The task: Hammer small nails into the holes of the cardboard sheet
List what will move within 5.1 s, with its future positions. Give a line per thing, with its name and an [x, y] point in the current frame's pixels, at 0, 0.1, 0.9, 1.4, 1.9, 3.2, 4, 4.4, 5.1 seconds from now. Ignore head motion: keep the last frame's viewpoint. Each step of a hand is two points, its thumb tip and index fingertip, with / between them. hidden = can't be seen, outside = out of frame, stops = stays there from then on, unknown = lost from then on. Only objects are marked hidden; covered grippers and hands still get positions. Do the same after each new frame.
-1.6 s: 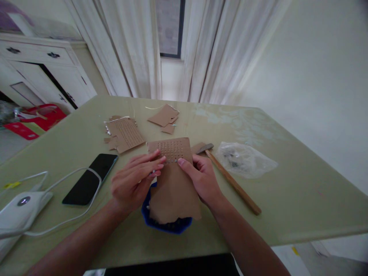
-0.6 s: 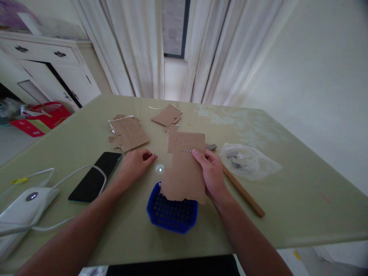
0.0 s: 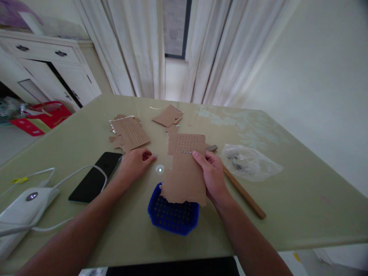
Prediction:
perforated cardboard sheet: [185, 169] [186, 169] [182, 190] [177, 196] [179, 180] [183, 173] [186, 171] [187, 171] [189, 178]
left hand: [156, 157]/[151, 159] [155, 157]/[152, 160] [168, 170]/[165, 179] [167, 178]/[158, 190] [156, 160]/[155, 140] [151, 149]/[150, 149] [152, 155]/[150, 158] [156, 152]/[156, 154] [174, 174]/[173, 180]
right hand: [193, 152]/[191, 159] [193, 151]/[191, 158] [185, 169]/[182, 165] [180, 174]/[177, 169] [186, 160]/[183, 160] [188, 157]/[186, 160] [192, 153]/[190, 156] [193, 152]/[190, 154] [198, 153]/[191, 155]

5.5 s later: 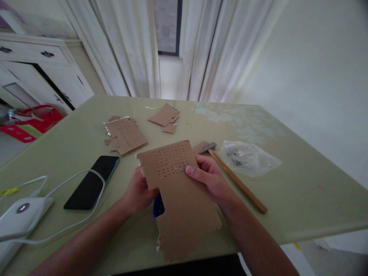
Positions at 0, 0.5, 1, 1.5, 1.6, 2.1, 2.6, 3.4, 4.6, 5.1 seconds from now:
perforated cardboard sheet: [179, 195] [176, 200] [176, 195] [172, 193] [178, 187] [175, 182] [168, 197] [184, 170] [163, 202] [159, 204]
right hand: [186, 169]/[179, 165] [183, 173]/[175, 166] [184, 170]/[178, 163] [180, 169]/[174, 162] [186, 162]/[181, 155] [184, 167]/[179, 163] [176, 178]/[174, 185] [197, 150]/[192, 153] [183, 173]/[168, 164] [180, 180]/[166, 170]

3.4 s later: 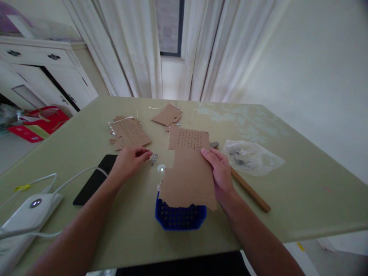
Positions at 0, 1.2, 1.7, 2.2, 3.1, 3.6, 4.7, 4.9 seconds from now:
perforated cardboard sheet: [187, 168] [166, 199] [162, 201] [168, 186] [164, 197] [170, 176] [190, 169] [191, 181]
right hand: [201, 149]/[195, 151] [187, 170]/[173, 162] [184, 177]/[171, 167] [186, 163]/[175, 158] [174, 183]/[165, 167] [190, 160]/[182, 154] [201, 153]/[199, 144] [201, 162]/[195, 148]

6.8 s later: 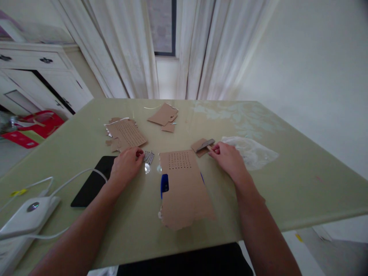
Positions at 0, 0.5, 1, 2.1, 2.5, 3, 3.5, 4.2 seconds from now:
left hand: [142, 154]/[142, 155] [143, 149]/[145, 149] [168, 164]/[169, 167] stops

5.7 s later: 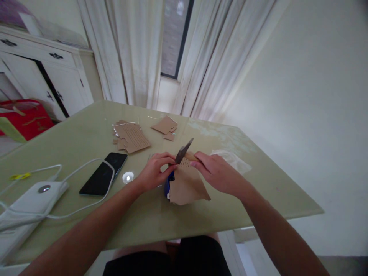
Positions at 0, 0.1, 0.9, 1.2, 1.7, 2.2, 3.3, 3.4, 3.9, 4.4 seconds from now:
wooden-handled hammer: [193, 157] [196, 152] [192, 161] [192, 159] [194, 156] [213, 176] [209, 176] [209, 177] [209, 177] [213, 176]
left hand: [176, 165]/[177, 168] [176, 165]/[177, 168] [181, 178]/[181, 160] [181, 178]/[180, 161] [179, 175]/[179, 156] [146, 156]/[143, 156] [175, 165]/[177, 167] stops
right hand: [193, 161]/[198, 167] [195, 157]/[200, 165] [192, 164]/[196, 170] [191, 164]/[194, 170] [192, 159]/[197, 167] [206, 146]/[204, 150] [200, 150]/[193, 152] stops

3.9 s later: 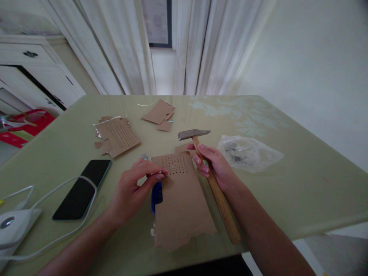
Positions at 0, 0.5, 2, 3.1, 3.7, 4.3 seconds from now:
wooden-handled hammer: [214, 184] [220, 185] [229, 229] [229, 232] [225, 230] [218, 181]
left hand: [161, 172]/[165, 175] [164, 173]/[168, 174] [168, 172]/[170, 176] [177, 182]/[172, 166] [175, 182]/[172, 162] [171, 173]/[172, 170]
right hand: [196, 145]/[188, 148] [197, 148]/[187, 151] [183, 182]/[197, 207] [181, 184]/[194, 208] [181, 182]/[194, 204] [200, 141]/[195, 142]

